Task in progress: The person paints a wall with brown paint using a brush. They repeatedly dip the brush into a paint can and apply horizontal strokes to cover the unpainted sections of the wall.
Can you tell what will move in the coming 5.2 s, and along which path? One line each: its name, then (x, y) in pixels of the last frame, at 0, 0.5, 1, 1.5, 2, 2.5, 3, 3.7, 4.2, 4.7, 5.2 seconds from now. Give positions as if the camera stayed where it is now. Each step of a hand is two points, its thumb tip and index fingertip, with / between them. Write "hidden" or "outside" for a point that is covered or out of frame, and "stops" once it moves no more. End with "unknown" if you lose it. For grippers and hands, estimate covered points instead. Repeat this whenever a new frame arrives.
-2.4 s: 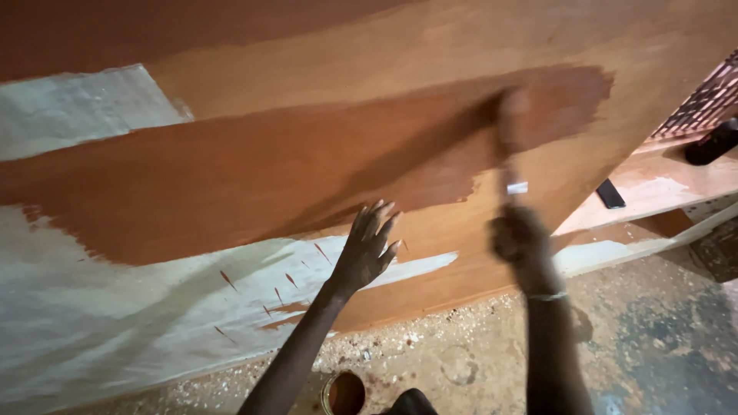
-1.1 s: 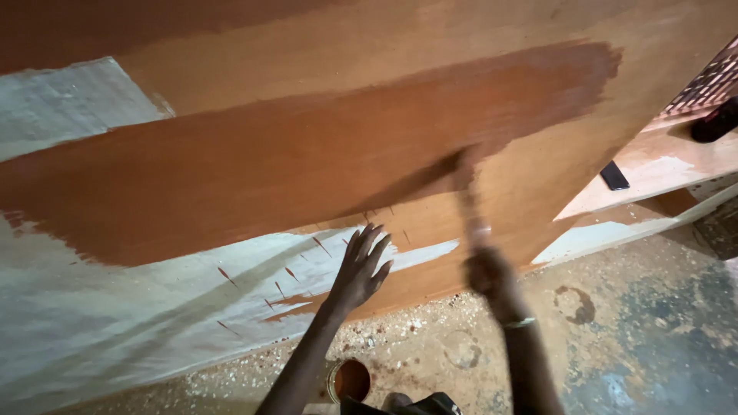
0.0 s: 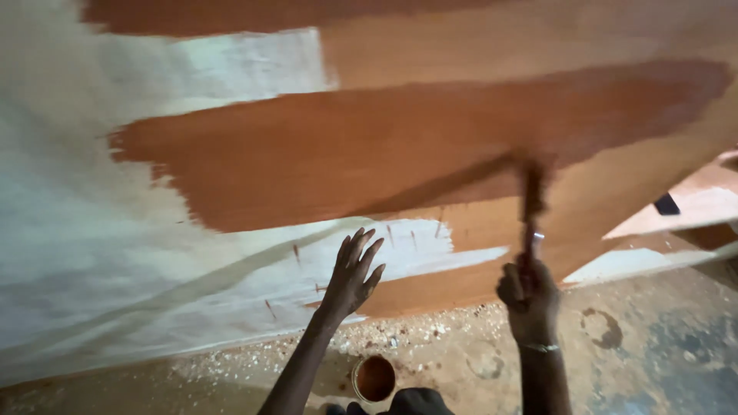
paintbrush with red handle: (530, 228) (291, 242) (314, 216) (400, 198) (291, 202) (172, 244) (334, 166) (443, 173) (582, 183) (421, 233) (394, 220)
left hand: (383, 265)/(381, 239) (352, 282)/(330, 238) (318, 284)/(316, 257) (270, 250)/(261, 219) (282, 253)/(274, 223) (268, 258)/(267, 223) (301, 248)/(295, 219) (378, 243)/(377, 214) (408, 245)/(406, 217) (418, 256)/(418, 230) (395, 261)/(388, 232)
right hand: (534, 247)/(522, 262) (331, 276)/(326, 281) (322, 248)/(318, 267) (388, 222)/(386, 248) (305, 235)/(309, 258) (216, 262)/(216, 283) (342, 203)/(339, 224) (450, 211)/(447, 235) (572, 203)/(567, 226) (440, 249)/(438, 262) (408, 261)/(401, 279)

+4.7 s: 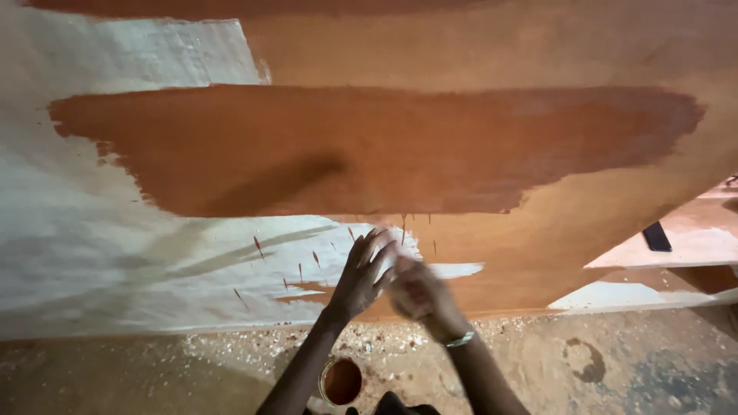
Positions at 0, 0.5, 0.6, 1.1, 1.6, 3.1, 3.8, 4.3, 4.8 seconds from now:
paintbrush with red handle: (392, 250) (365, 232) (292, 265) (405, 230) (329, 233) (289, 240) (251, 251) (344, 264) (310, 265)
left hand: (392, 270)/(394, 244) (367, 272)/(362, 242) (359, 273)/(357, 243) (317, 271)/(315, 243) (274, 276)/(274, 249) (242, 284)/(239, 256) (249, 284)/(246, 257) (252, 282)/(248, 256) (256, 284)/(252, 257)
right hand: (409, 270)/(406, 283) (374, 279)/(366, 296) (322, 290)/(322, 314) (392, 260)/(386, 284) (326, 271)/(323, 288) (286, 278)/(273, 294) (258, 286)/(250, 302) (330, 284)/(325, 305) (322, 294)/(313, 308)

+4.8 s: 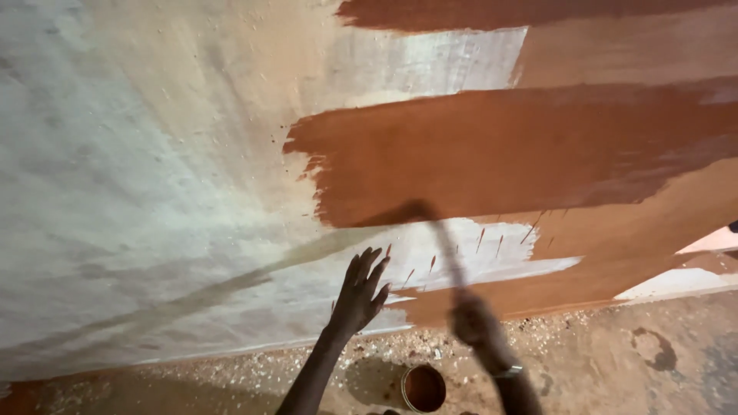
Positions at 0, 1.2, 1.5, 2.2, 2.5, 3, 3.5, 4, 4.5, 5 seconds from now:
paintbrush with red handle: (450, 263) (400, 259) (569, 257) (542, 250) (389, 257) (503, 241) (560, 255) (455, 237) (521, 229) (598, 239)
left hand: (389, 284)/(387, 256) (439, 277)/(442, 248) (441, 275)/(442, 249) (438, 273)/(441, 245) (442, 276)/(445, 250) (442, 276)/(445, 250) (436, 273)/(438, 248) (440, 260)/(436, 235) (461, 259)/(460, 234) (476, 263)/(477, 239)
right hand: (469, 291)/(458, 306) (428, 295)/(424, 302) (560, 272)/(553, 287) (532, 268)/(526, 295) (420, 289)/(412, 287) (499, 268)/(496, 284) (549, 268)/(544, 283) (477, 261)/(476, 274) (524, 258)/(523, 277) (591, 259)/(587, 275)

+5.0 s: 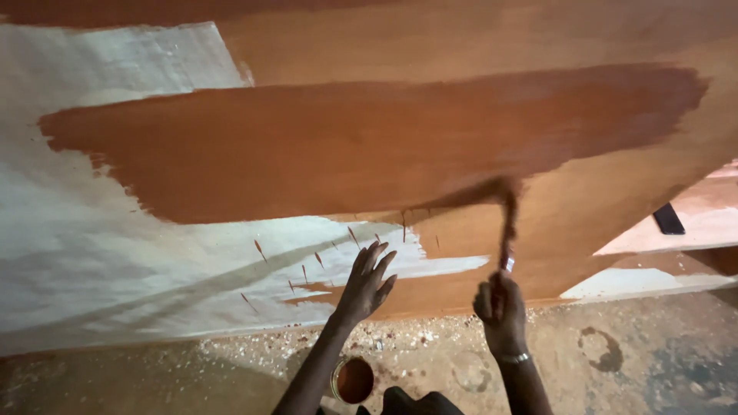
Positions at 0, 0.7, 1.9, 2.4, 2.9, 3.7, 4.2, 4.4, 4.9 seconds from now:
paintbrush with red handle: (506, 248) (531, 252) (531, 216) (416, 253) (421, 255) (350, 306) (417, 285) (358, 292) outside
left hand: (394, 276)/(393, 252) (415, 273)/(415, 246) (420, 256)/(420, 230) (418, 283)/(417, 255) (402, 282)/(400, 256) (386, 311)/(388, 287) (353, 322)/(347, 296) (342, 326)/(339, 300) outside
right hand: (500, 270)/(495, 287) (519, 271)/(515, 292) (535, 242)/(527, 257) (438, 290)/(431, 295) (433, 288)/(425, 298) (404, 327)/(399, 325) (429, 322)/(426, 321) (406, 325)/(408, 329) outside

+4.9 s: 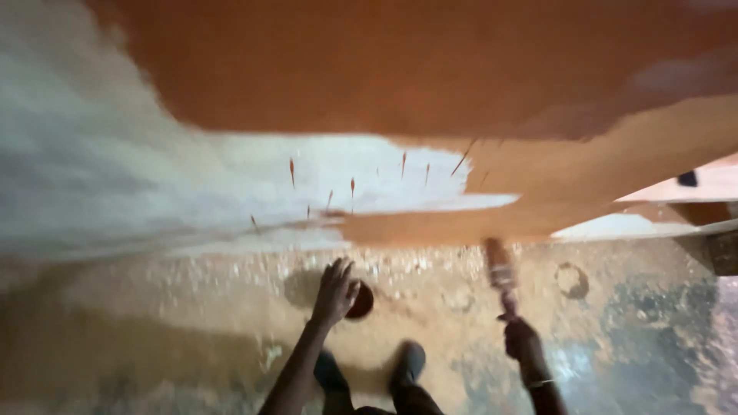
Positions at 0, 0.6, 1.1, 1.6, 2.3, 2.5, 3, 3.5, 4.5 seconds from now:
paintbrush with red handle: (504, 288) (394, 282) (389, 262) (397, 266) (392, 262) (400, 273) (421, 279) (405, 283) (407, 271)
left hand: (357, 284)/(352, 262) (369, 313)/(362, 291) (371, 312)/(364, 287) (367, 314)/(363, 285) (365, 307)/(362, 281) stops
right hand: (508, 316)/(496, 313) (406, 290)/(417, 296) (390, 269)/(395, 263) (398, 274)/(401, 269) (397, 271)/(400, 267) (415, 289)/(410, 276) (442, 292)/(430, 279) (422, 291)/(425, 294) (430, 288)/(422, 274)

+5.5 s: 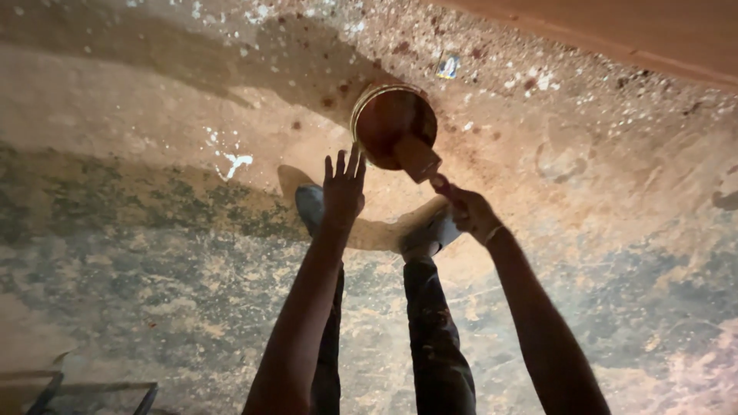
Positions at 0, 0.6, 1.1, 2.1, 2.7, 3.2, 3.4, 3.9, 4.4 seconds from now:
paintbrush with red handle: (430, 173) (468, 191) (447, 169) (498, 184) outside hidden hidden hidden hidden
left hand: (355, 187)/(361, 154) (354, 181)/(362, 153) (355, 186)/(365, 154) (398, 176)/(384, 125) (503, 67)/outside unknown
right hand: (454, 189)/(448, 198) (487, 203)/(492, 217) (472, 195)/(464, 178) (517, 240)/(484, 232) outside/(696, 146) unknown

